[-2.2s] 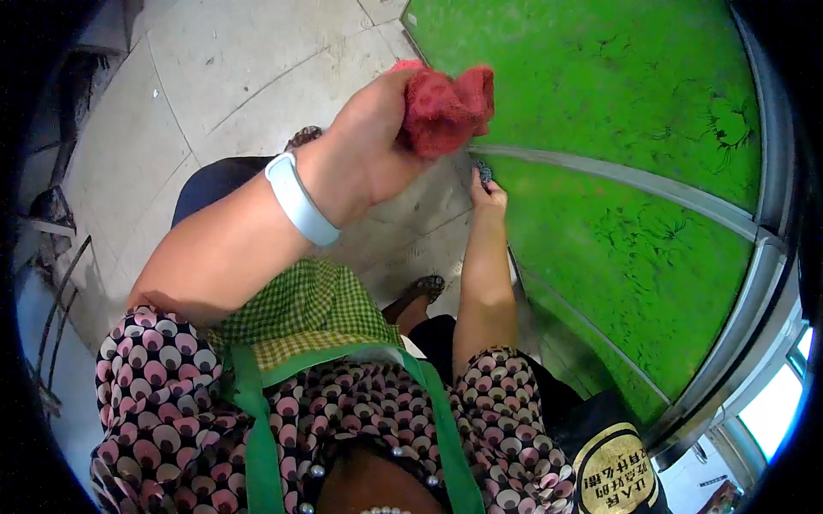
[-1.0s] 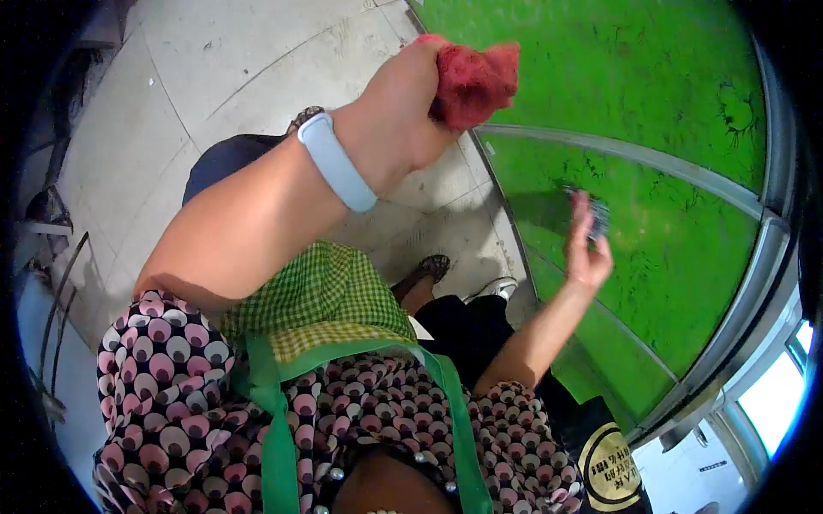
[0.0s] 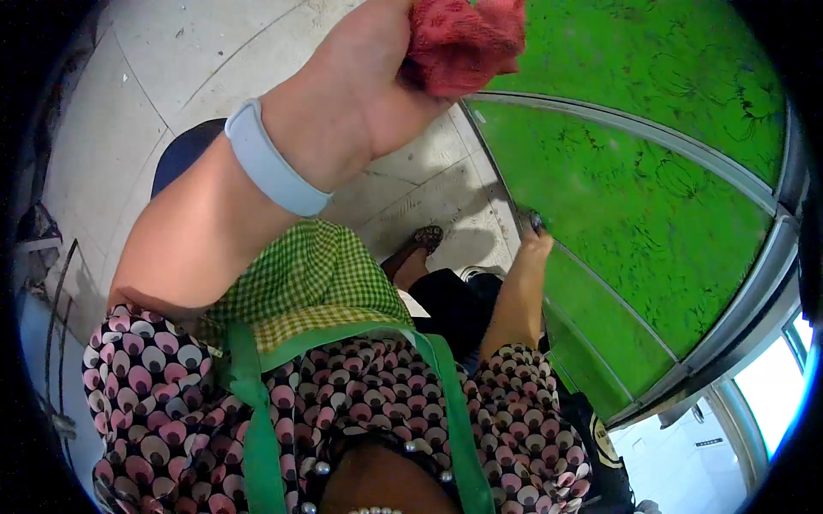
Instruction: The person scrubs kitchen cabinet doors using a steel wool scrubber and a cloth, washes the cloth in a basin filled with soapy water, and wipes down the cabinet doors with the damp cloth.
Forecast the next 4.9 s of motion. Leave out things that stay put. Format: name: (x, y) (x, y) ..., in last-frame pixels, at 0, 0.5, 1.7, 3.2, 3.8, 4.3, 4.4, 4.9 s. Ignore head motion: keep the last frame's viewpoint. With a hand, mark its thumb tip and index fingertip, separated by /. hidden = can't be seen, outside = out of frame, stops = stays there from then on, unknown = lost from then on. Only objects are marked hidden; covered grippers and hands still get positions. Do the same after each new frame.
small red cloth: (463, 44) (452, 36) (477, 47) (450, 31) (451, 38) (449, 28) (454, 34) (438, 44)
steel wool scrubber: (535, 222) (499, 152) (528, 144) (570, 194) (616, 256) (543, 181) (582, 214) (521, 170)
left hand: outside/(477, 9) outside/(479, 4) outside/(534, 16) outside/(488, 3) (448, 4)/(487, 9) outside outside/(477, 6) (424, 11)/(455, 14)
right hand: (545, 218)/(542, 210) (511, 154)/(506, 151) (541, 154)/(526, 140) (584, 211)/(565, 194) (624, 276)/(610, 250) (556, 193)/(538, 180) (593, 230)/(577, 207) (536, 179)/(530, 163)

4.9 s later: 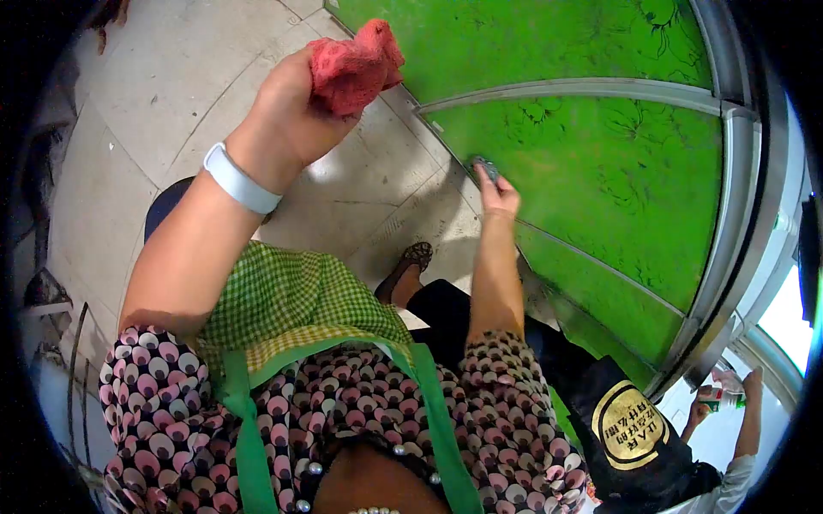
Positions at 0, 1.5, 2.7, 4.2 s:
small red cloth: (354, 71) (348, 57) (310, 46) (319, 28)
steel wool scrubber: (486, 168) (484, 123) (546, 97) (451, 87)
left hand: (334, 47)/(363, 41) (325, 32)/(336, 30) (288, 19)/(307, 7) (271, 8)/(297, 3)
right hand: (501, 173)/(495, 160) (493, 125)/(480, 116) (547, 108)/(501, 87) (446, 116)/(449, 110)

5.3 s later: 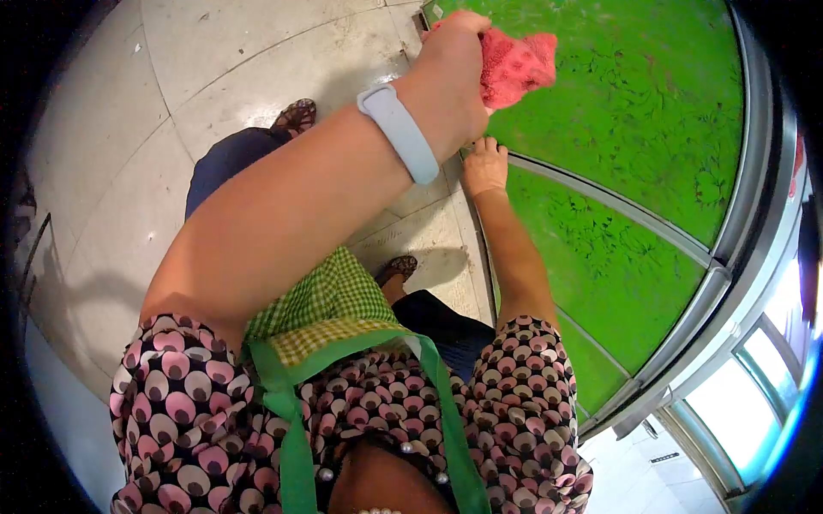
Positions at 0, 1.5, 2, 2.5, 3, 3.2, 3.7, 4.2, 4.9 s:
small red cloth: (514, 68) (396, 171) (409, 170) (411, 170) (399, 173) (412, 172) (408, 181) (419, 176) (419, 181)
steel wool scrubber: (485, 143) (458, 148) (481, 152) (489, 163) (462, 155) (494, 165) (458, 154) (498, 170) (507, 177)
green cabinet door: (598, 263) (586, 278) (594, 275) (606, 272) (588, 274) (595, 274) (581, 278) (600, 269) (593, 287)
left hand: (486, 16)/(502, 29) (396, 135)/(393, 144) (406, 141)/(410, 153) (408, 143)/(406, 150) (401, 145)/(402, 155) (410, 143)/(405, 154) (415, 158)/(413, 163) (419, 169)/(420, 168) (425, 156)/(423, 165)
right hand: (473, 157)/(474, 151) (448, 163)/(454, 152) (465, 174)/(470, 166) (489, 174)/(492, 167) (454, 173)/(456, 168) (487, 191)/(487, 177) (444, 168)/(448, 165) (498, 189)/(502, 179) (509, 197)/(511, 175)

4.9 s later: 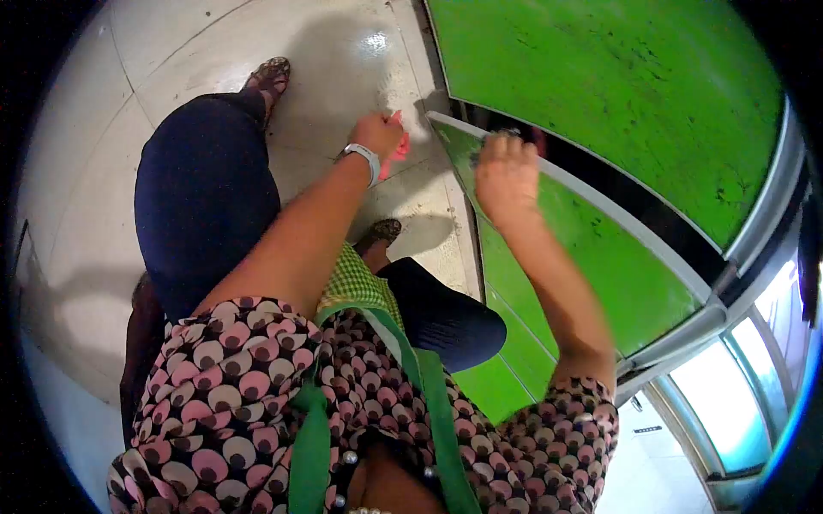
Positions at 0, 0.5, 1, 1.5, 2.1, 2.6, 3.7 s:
small red cloth: (397, 145) (402, 152) (391, 145) (391, 149) (396, 156) (389, 156) (540, 79)
steel wool scrubber: (499, 143) (569, 173) (476, 145) (701, 252) (568, 53) (735, 61) (706, 390)
green cabinet door: (586, 263) (593, 256) (592, 248) (607, 253) stops
left hand: (404, 118)/(402, 127) (404, 123)/(400, 126) (401, 116)/(399, 124) (398, 122)/(399, 129) (407, 125)/(410, 134) (397, 127)/(398, 135) (567, 27)/(584, 49)
right hand: (500, 165)/(503, 141) (555, 195)/(570, 166) (481, 161)/(488, 133) (689, 258)/(722, 248) (557, 89)/(563, 57) (701, 71)/(724, 46) (702, 398)/(711, 396)

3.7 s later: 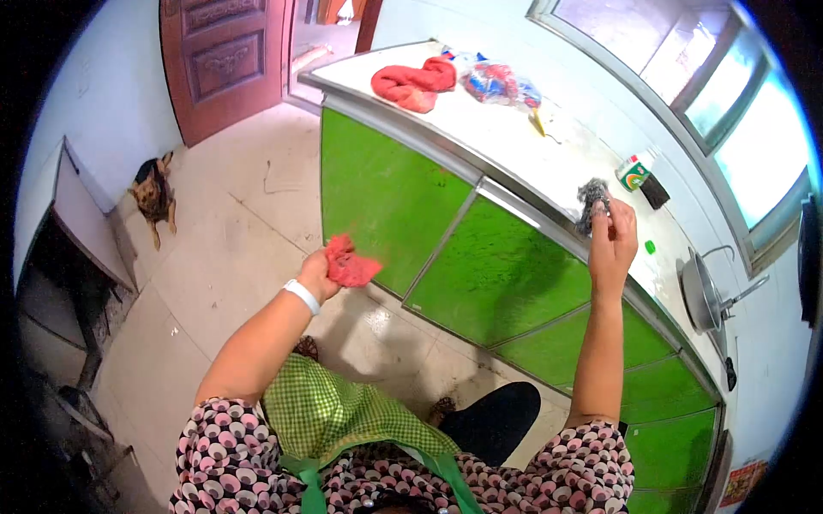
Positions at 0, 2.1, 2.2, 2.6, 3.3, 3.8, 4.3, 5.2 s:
small red cloth: (348, 262) (101, 299) (90, 329) (87, 215) (177, 84) (199, 33) (175, 19) outside
steel wool scrubber: (593, 202) (604, 134) (581, 138) (558, 96) (505, 29) outside outside outside
left hand: (336, 238)/(344, 239) (94, 287)/(95, 289) (89, 314)/(90, 309) (93, 189)/(100, 185) (177, 78)/(185, 76) (200, 22)/(206, 21) (178, 11)/(181, 7) outside
right hand: (602, 206)/(609, 190) (596, 138)/(604, 133) (579, 134)/(591, 136) (567, 87)/(577, 106) (524, 29)/(513, 25) outside outside outside

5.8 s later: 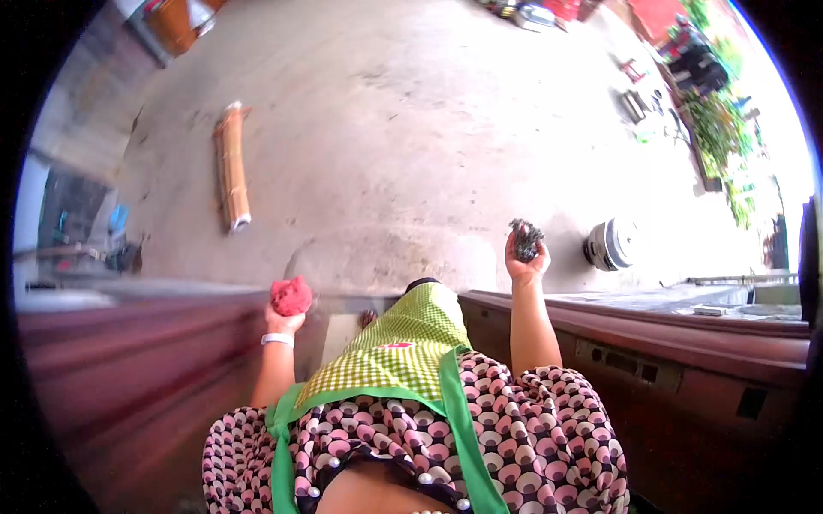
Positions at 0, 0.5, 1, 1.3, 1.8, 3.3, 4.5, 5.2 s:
small red cloth: (291, 296) (272, 298) (381, 134) (473, 60) (469, 63) (599, 51) (612, 64) (629, 73)
steel wool scrubber: (525, 240) (530, 211) (582, 212) (602, 149) (615, 87) (612, 75) (622, 86) (617, 74)
round metal basin: (635, 103) (635, 103) (635, 103) (635, 103) (635, 103) (635, 103) (618, 75) (623, 73)
left hand: (277, 287)/(281, 279) (258, 295)/(261, 291) (372, 123)/(376, 128) (465, 52)/(467, 53) (467, 57)/(470, 58) (600, 51)/(599, 52) (612, 63)/(613, 64) (630, 73)/(631, 76)
right hand: (539, 238)/(531, 224) (543, 212)/(539, 202) (593, 213)/(590, 208) (579, 227)/(577, 223) (620, 89)/(619, 88) (613, 74)/(613, 77) (622, 86)/(623, 86) (615, 74)/(617, 74)

